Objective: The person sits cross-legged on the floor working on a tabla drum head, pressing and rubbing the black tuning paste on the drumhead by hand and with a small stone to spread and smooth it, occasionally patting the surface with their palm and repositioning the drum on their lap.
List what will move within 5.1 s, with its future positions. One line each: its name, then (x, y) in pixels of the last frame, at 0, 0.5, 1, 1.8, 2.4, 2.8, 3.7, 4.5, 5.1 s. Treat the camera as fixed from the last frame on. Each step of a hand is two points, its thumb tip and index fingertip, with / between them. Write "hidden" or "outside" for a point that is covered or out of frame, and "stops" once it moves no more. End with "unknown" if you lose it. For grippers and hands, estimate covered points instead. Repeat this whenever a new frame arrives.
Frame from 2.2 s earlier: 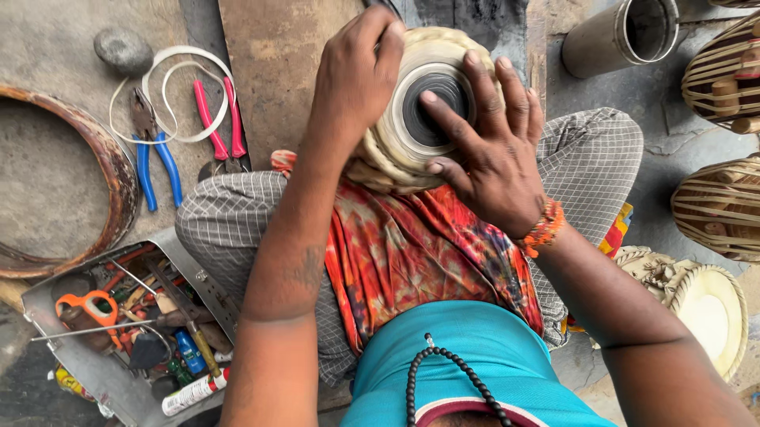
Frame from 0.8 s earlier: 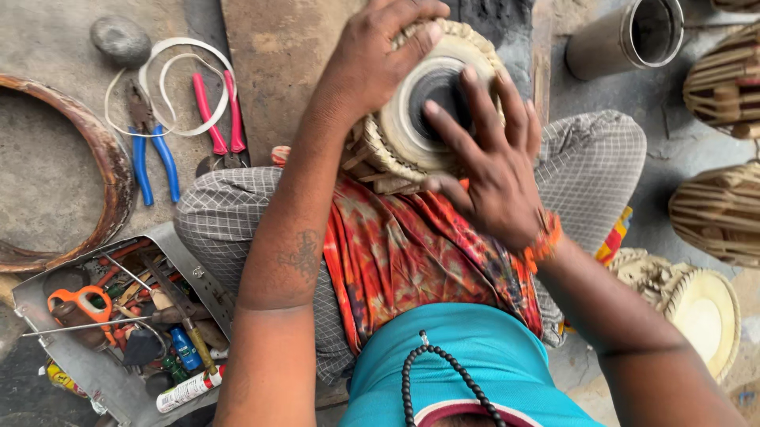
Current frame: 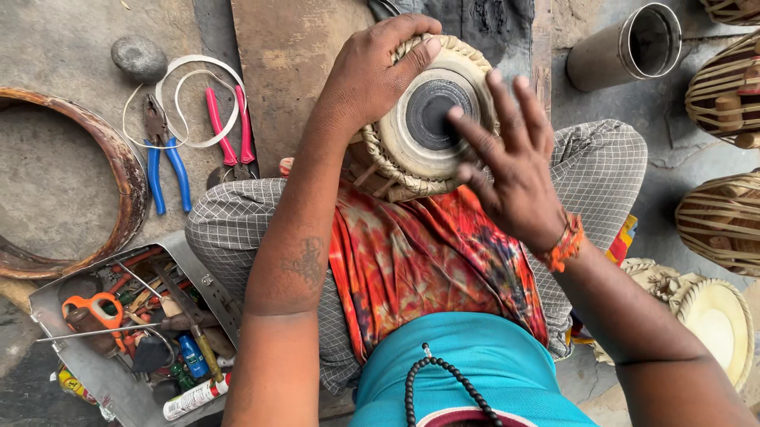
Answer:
left hand: (438, 45)/(434, 21) (433, 50)/(431, 35) (418, 48)/(397, 37) (431, 52)/(428, 36) (427, 48)/(424, 34) (432, 45)/(420, 18) (436, 57)/(437, 40) (435, 56)/(426, 25) (439, 65)/(439, 38)
right hand: (450, 162)/(447, 110) (433, 185)/(434, 126) (458, 149)/(461, 91) (433, 188)/(432, 127) (431, 180)/(438, 119) (450, 150)/(451, 97) (433, 199)/(437, 131) (439, 173)/(438, 115) (426, 195)/(427, 132)

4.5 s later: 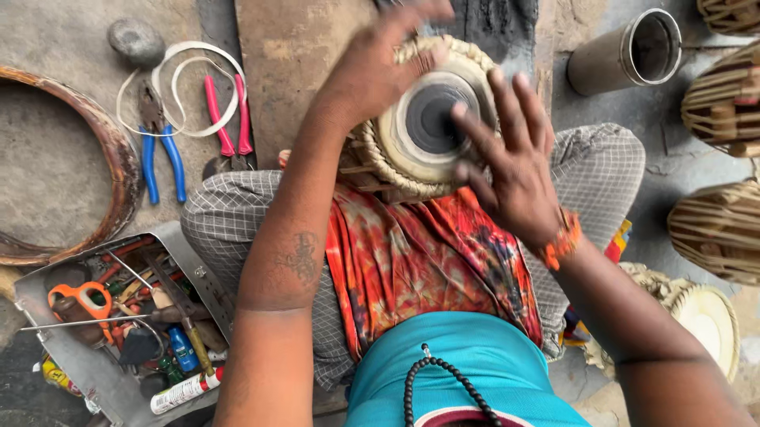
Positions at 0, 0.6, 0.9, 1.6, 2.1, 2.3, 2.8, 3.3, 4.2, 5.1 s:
left hand: (441, 49)/(434, 18) (445, 60)/(446, 33) (445, 54)/(446, 25) (438, 51)/(439, 21) (428, 46)/(424, 19) (413, 47)/(392, 28) (437, 58)/(438, 34) (433, 54)/(436, 33) (436, 59)/(443, 31) (438, 51)/(441, 21)
right hand: (442, 169)/(443, 110) (428, 191)/(431, 127) (429, 181)/(436, 121) (434, 175)/(434, 120) (435, 170)/(442, 110) (444, 160)/(453, 97) (439, 182)/(436, 124) (432, 179)/(438, 117) (434, 190)/(437, 126) (433, 186)/(434, 124)

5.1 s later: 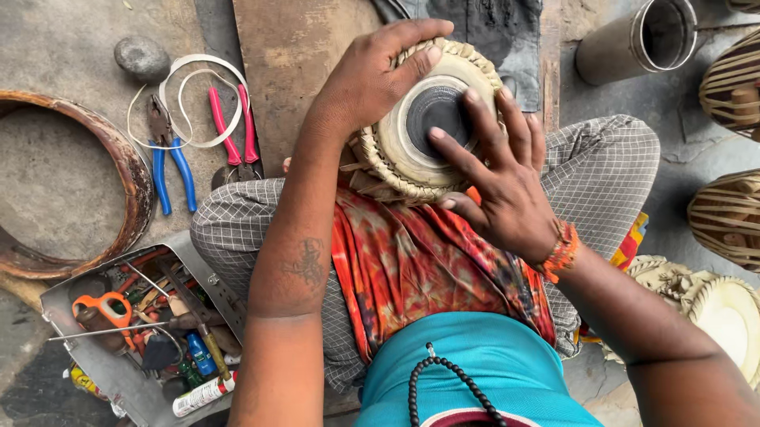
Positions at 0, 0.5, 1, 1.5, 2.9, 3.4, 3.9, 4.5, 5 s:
left hand: (437, 52)/(439, 20) (435, 55)/(442, 32) (430, 46)/(415, 26) (438, 54)/(440, 28) (432, 48)/(431, 28) (428, 47)/(425, 29) (431, 40)/outside (432, 43)/(431, 20) (439, 40)/(442, 9)
right hand: (438, 188)/(436, 126) (431, 186)/(433, 124) (443, 169)/(438, 117) (438, 184)/(440, 120) (437, 183)/(435, 121) (436, 174)/(440, 111) (444, 163)/(435, 112) (446, 175)/(445, 109) (446, 181)/(440, 118)

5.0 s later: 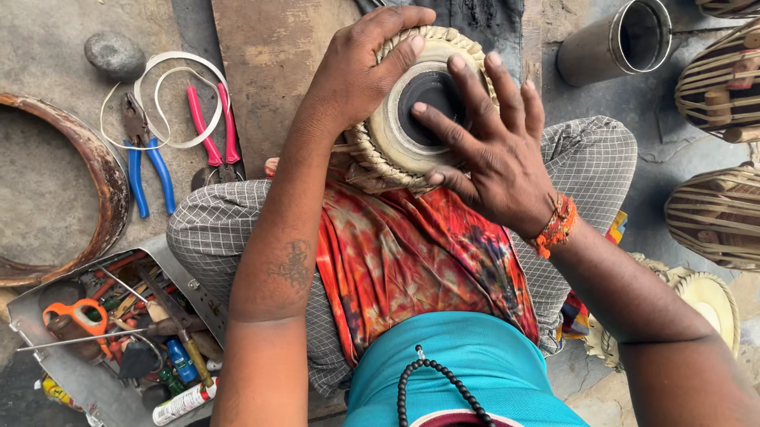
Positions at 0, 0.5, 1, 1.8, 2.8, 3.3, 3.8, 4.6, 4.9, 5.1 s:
small tabla drum with black center: (420, 111) (421, 113) (417, 121) (418, 129) (409, 135) (400, 138) (405, 125) (386, 113) (393, 119) (398, 122)
left hand: (420, 40)/(422, 8) (417, 46)/(422, 18) (402, 45)/(385, 31) (411, 58)/(400, 49) (400, 74)/(386, 68) (385, 82)/(374, 75) (449, 106)/(449, 16) (446, 106)/(447, 48) (460, 103)/(437, 24) (470, 103)/(469, 30)
right hand: (428, 181)/(422, 118) (421, 168)/(423, 104) (422, 184)/(427, 115) outside (618, 46)/(618, 34) (610, 32)/(614, 22) (644, 32)/(654, 18) (662, 139)/(645, 147) (626, 165)/(626, 154) (610, 173)/(618, 174)

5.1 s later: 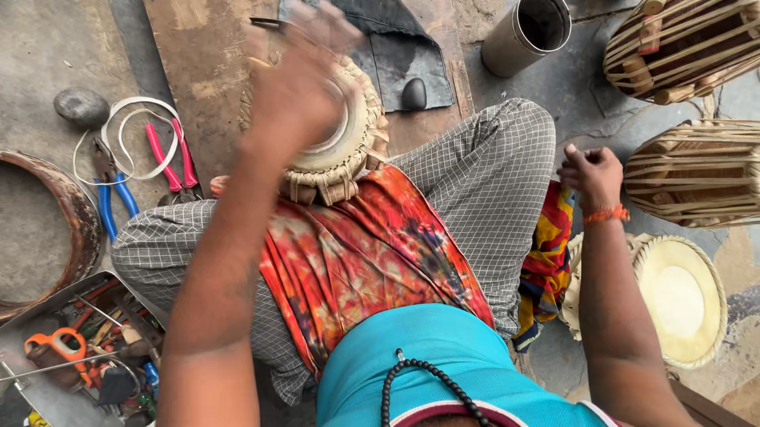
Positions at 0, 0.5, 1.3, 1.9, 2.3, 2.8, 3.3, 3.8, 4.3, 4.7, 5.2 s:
small tabla drum with black center: (316, 128) (314, 123) (313, 121) (317, 123) (315, 125) (319, 126) (321, 123) (308, 114) (323, 125) (320, 126) (316, 122)
small smooth black stone: (413, 94) (413, 94) (413, 94) (413, 94) (413, 94) (413, 94) (413, 94) (413, 94) (413, 94) (404, 95) (505, 124)
left hand: (376, 102)/(363, 39) (371, 82)/(338, 13) (282, 52)/(295, 55) (255, 76)/(257, 78) (382, 107)/(351, 70) (308, 75)/(308, 64) (340, 84)/(302, 42) (400, 110)/(377, 47) (363, 78)/(312, 38) (375, 95)/(337, 30) (388, 99)/(359, 34)
right hand: (558, 156)/(569, 157) (509, 210)/(512, 202) (520, 198)/(514, 197) (505, 211)/(505, 208) (504, 210)/(493, 207) (519, 217)/(521, 208) (508, 240)/(503, 224) (523, 204)/(517, 197) (435, 103)/(439, 83) (402, 111)/(404, 69) (520, 122)/(507, 118)

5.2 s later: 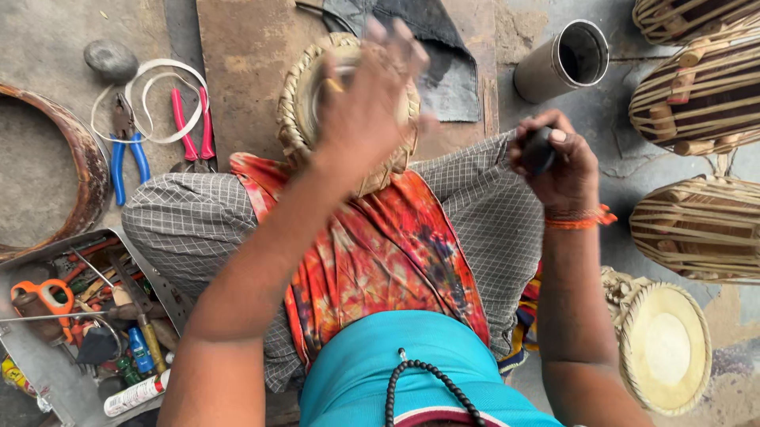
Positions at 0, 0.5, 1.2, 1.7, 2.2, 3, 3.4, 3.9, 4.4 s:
small tabla drum with black center: (349, 116) (354, 117) (371, 121) (362, 123) (361, 123) (370, 122) (365, 126) (369, 123) (364, 130)
small smooth black stone: (538, 149) (574, 151) hidden hidden hidden hidden hidden hidden hidden
left hand: (425, 105)/(407, 37) (388, 68)/(362, 22) (356, 53)/(367, 48) (349, 52)/(364, 50) (345, 49)/(362, 49) (341, 51)/(358, 51) (342, 53)/(357, 51) stops
right hand: (549, 150)/(536, 144) (553, 135)/(571, 156) (350, 133)/(348, 115) (342, 104)/(364, 83) (340, 126)/(364, 107) (329, 168)/(352, 152) (336, 130)/(357, 116) (336, 168)/(351, 152) (329, 121)/(342, 105)

